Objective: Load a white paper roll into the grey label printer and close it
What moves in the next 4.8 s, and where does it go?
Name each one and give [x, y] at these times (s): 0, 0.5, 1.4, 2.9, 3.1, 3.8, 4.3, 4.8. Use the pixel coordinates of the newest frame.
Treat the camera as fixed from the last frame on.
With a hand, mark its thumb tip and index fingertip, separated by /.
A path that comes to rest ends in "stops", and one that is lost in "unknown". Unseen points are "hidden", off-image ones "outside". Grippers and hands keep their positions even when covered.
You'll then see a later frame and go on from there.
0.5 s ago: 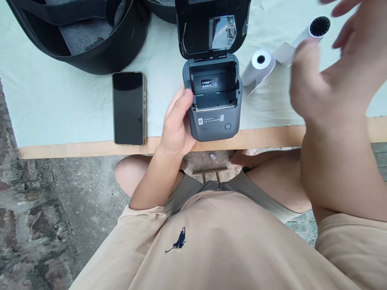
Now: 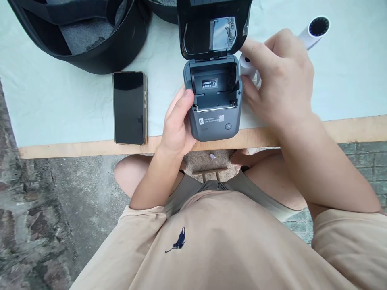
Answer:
grey label printer: [213, 90] [214, 92] [216, 91] [213, 91] [217, 92] [214, 98] [214, 102] [214, 97]
white paper roll with narrow core: [249, 66] [241, 65] [217, 93] [215, 100] [218, 101] [218, 122] [216, 132] [218, 125]
left hand: [190, 85]/[211, 75] [194, 88]/[205, 81] [194, 89]/[207, 81] [213, 118]/[206, 88] [215, 120]/[206, 88] [215, 124]/[202, 86] [201, 109]/[206, 85] [172, 87]/[208, 83]
right hand: [250, 79]/[237, 46] [246, 79]/[246, 46] [214, 97]/[215, 93] [229, 85]/outside unknown

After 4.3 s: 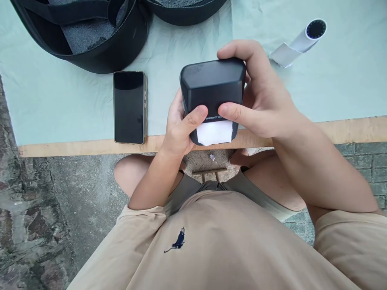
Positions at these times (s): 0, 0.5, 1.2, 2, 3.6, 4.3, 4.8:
grey label printer: [213, 101] [213, 97] [211, 96] [214, 91] [212, 88] stops
white paper roll with narrow core: [215, 131] [217, 124] [210, 125] [214, 95] [256, 80] stops
thin white paper roll with wide core: [307, 38] [307, 38] [307, 38] [307, 38] [307, 38] [298, 41] hidden
left hand: [200, 108]/[206, 85] [171, 86]/[207, 82] [168, 84]/[205, 81] [186, 89]/[211, 84] [183, 86]/[208, 86] stops
right hand: [221, 114]/[216, 62] [223, 94]/[219, 50] [220, 117]/[220, 32] [233, 75]/[233, 76] [250, 104]/[256, 57] [284, 63]/[290, 22] unknown

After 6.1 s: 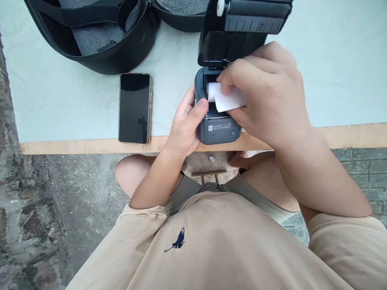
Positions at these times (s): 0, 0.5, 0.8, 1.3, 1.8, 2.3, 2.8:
grey label printer: [220, 95] [216, 95] [213, 94] [210, 93] [220, 97] [217, 100] [217, 105]
thin white paper roll with wide core: [224, 94] [213, 97] [214, 99] [212, 100] [221, 105] [220, 116] [220, 133]
left hand: [203, 96]/[217, 89] [200, 98]/[209, 88] [209, 111]/[206, 93] [209, 110]/[201, 84] [219, 126]/[210, 89] [214, 125]/[203, 96] [198, 117]/[203, 83]
right hand: [229, 92]/[225, 94] [215, 114]/[211, 115] [222, 107]/[216, 92] [223, 116]/[216, 79] unknown

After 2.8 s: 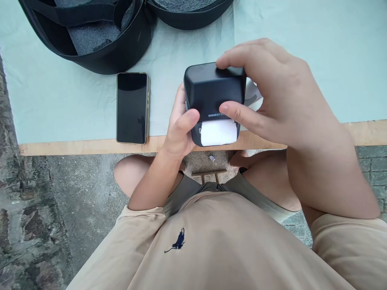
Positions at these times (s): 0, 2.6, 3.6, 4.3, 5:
grey label printer: [215, 103] [218, 96] [218, 101] [218, 98] [218, 97]
white paper roll with narrow core: [253, 93] [253, 93] [253, 93] [253, 93] [277, 74]
thin white paper roll with wide core: [218, 132] [219, 99] hidden [297, 69] [304, 64]
left hand: [194, 116]/[200, 81] [192, 89]/[212, 70] [197, 92]/[217, 85] [197, 90]/[212, 78] [196, 92]/[209, 83]
right hand: [222, 110]/[217, 68] [242, 84]/[237, 79] unknown

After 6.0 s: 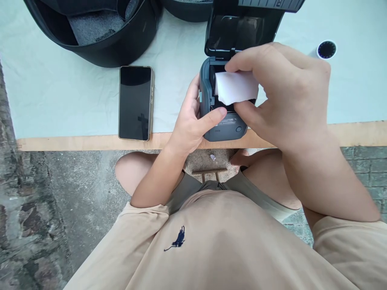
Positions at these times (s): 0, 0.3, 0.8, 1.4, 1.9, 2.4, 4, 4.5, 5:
grey label printer: [226, 90] [226, 91] [223, 88] [223, 86] [226, 87] [228, 87] [232, 94] [235, 88] [230, 85]
white paper roll with narrow core: [236, 85] [232, 90] [224, 89] [224, 93] [229, 94] [229, 96] [230, 127] [232, 109] [231, 88]
left hand: [225, 112]/[216, 73] [224, 110]/[217, 73] [217, 100]/[211, 70] [216, 113]/[208, 75] [226, 110]/[213, 79] [231, 112]/[215, 73] [195, 81]/[221, 80] [194, 77]/[230, 78] [196, 76]/[230, 78]
right hand: [249, 94]/[228, 75] [241, 95]/[234, 94] [230, 115]/[226, 106] [231, 110]/[251, 54] [246, 115]/[264, 37] [254, 57]/[245, 15] [250, 106]/[254, 41] [263, 89]/[288, 25] [265, 32]/[244, 37]

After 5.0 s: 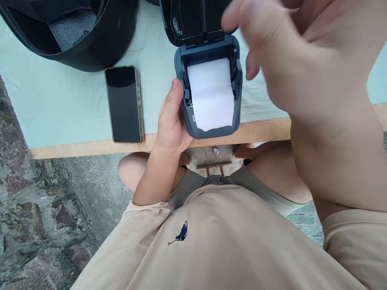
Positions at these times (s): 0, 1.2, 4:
white paper roll with narrow core: [210, 82] [328, 36] [258, 72]

